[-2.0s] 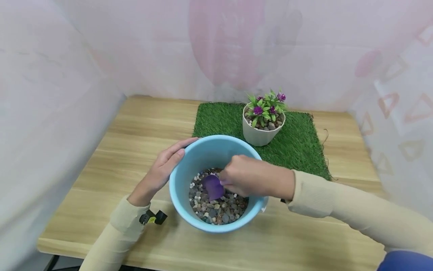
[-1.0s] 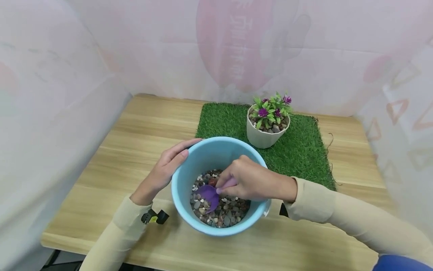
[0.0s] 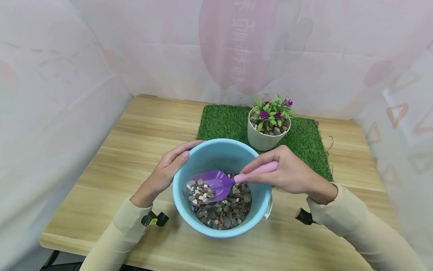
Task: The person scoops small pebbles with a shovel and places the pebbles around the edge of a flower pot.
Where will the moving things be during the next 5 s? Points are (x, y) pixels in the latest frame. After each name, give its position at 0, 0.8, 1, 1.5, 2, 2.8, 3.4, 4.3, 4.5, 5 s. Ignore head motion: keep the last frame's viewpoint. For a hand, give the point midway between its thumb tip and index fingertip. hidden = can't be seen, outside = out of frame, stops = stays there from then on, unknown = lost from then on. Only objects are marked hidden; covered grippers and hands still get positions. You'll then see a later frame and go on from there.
purple shovel with pink handle: (233, 180) (259, 168) (264, 165) (274, 155) (276, 146) (266, 142) (256, 137) (256, 130) (258, 131) (261, 131)
scoopful of small pebbles: (200, 192) (223, 170) (229, 166) (239, 150) (245, 136) (240, 132) (234, 125) (239, 115) (242, 116) (248, 116)
right hand: (238, 178) (264, 166) (270, 163) (282, 154) (282, 146) (270, 143) (257, 138) (258, 132) (259, 132) (263, 133)

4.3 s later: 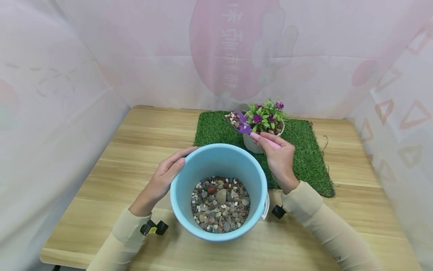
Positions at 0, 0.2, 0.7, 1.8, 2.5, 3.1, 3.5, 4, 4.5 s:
purple shovel with pink handle: (250, 133) (252, 134) (255, 134) (259, 133) stops
right hand: (252, 135) (253, 135) (257, 135) (264, 135) stops

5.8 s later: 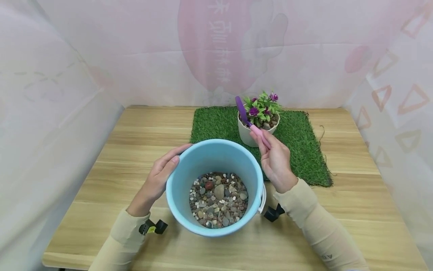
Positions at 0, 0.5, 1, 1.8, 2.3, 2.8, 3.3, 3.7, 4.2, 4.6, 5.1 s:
purple shovel with pink handle: (250, 126) (251, 124) (254, 126) (255, 123) (255, 122) (255, 131) (264, 143) (291, 145) (325, 139) (340, 142) (349, 151)
right hand: (254, 128) (256, 126) (258, 128) (259, 125) (260, 125) (260, 132) (273, 144) (300, 148) (331, 145) (343, 146) (348, 152)

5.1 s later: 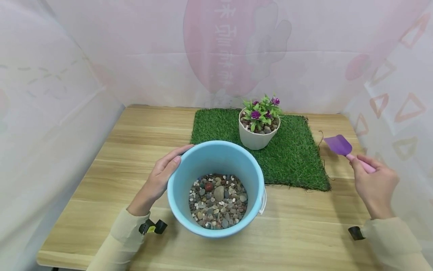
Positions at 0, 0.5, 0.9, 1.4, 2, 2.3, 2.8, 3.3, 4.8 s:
light blue plastic bucket: (216, 189) (216, 189) (215, 189) (215, 189) (215, 189) (215, 189) (215, 189) (215, 189) (196, 189)
purple shovel with pink handle: (348, 156) (348, 160) (346, 164) (343, 169) (347, 171) stops
left hand: (180, 151) (180, 151) (180, 151) (180, 151) (180, 151) (180, 151) (180, 151) (180, 151) (158, 156)
right hand: (347, 157) (346, 161) (340, 167) (338, 172) (304, 159) (281, 166) (256, 182) (251, 182) (231, 173)

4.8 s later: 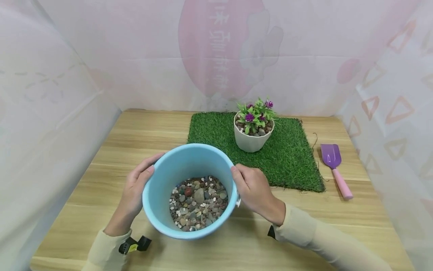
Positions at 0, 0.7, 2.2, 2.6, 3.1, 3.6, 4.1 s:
light blue plastic bucket: (191, 191) (176, 192) (142, 188) (136, 183) (132, 174) (134, 165) (137, 154)
left hand: (153, 159) (138, 162) (101, 165) (95, 160) (93, 150) (97, 141) (101, 130)
right hand: (225, 175) (213, 174) (179, 163) (169, 156) (167, 152) (168, 144) (168, 134)

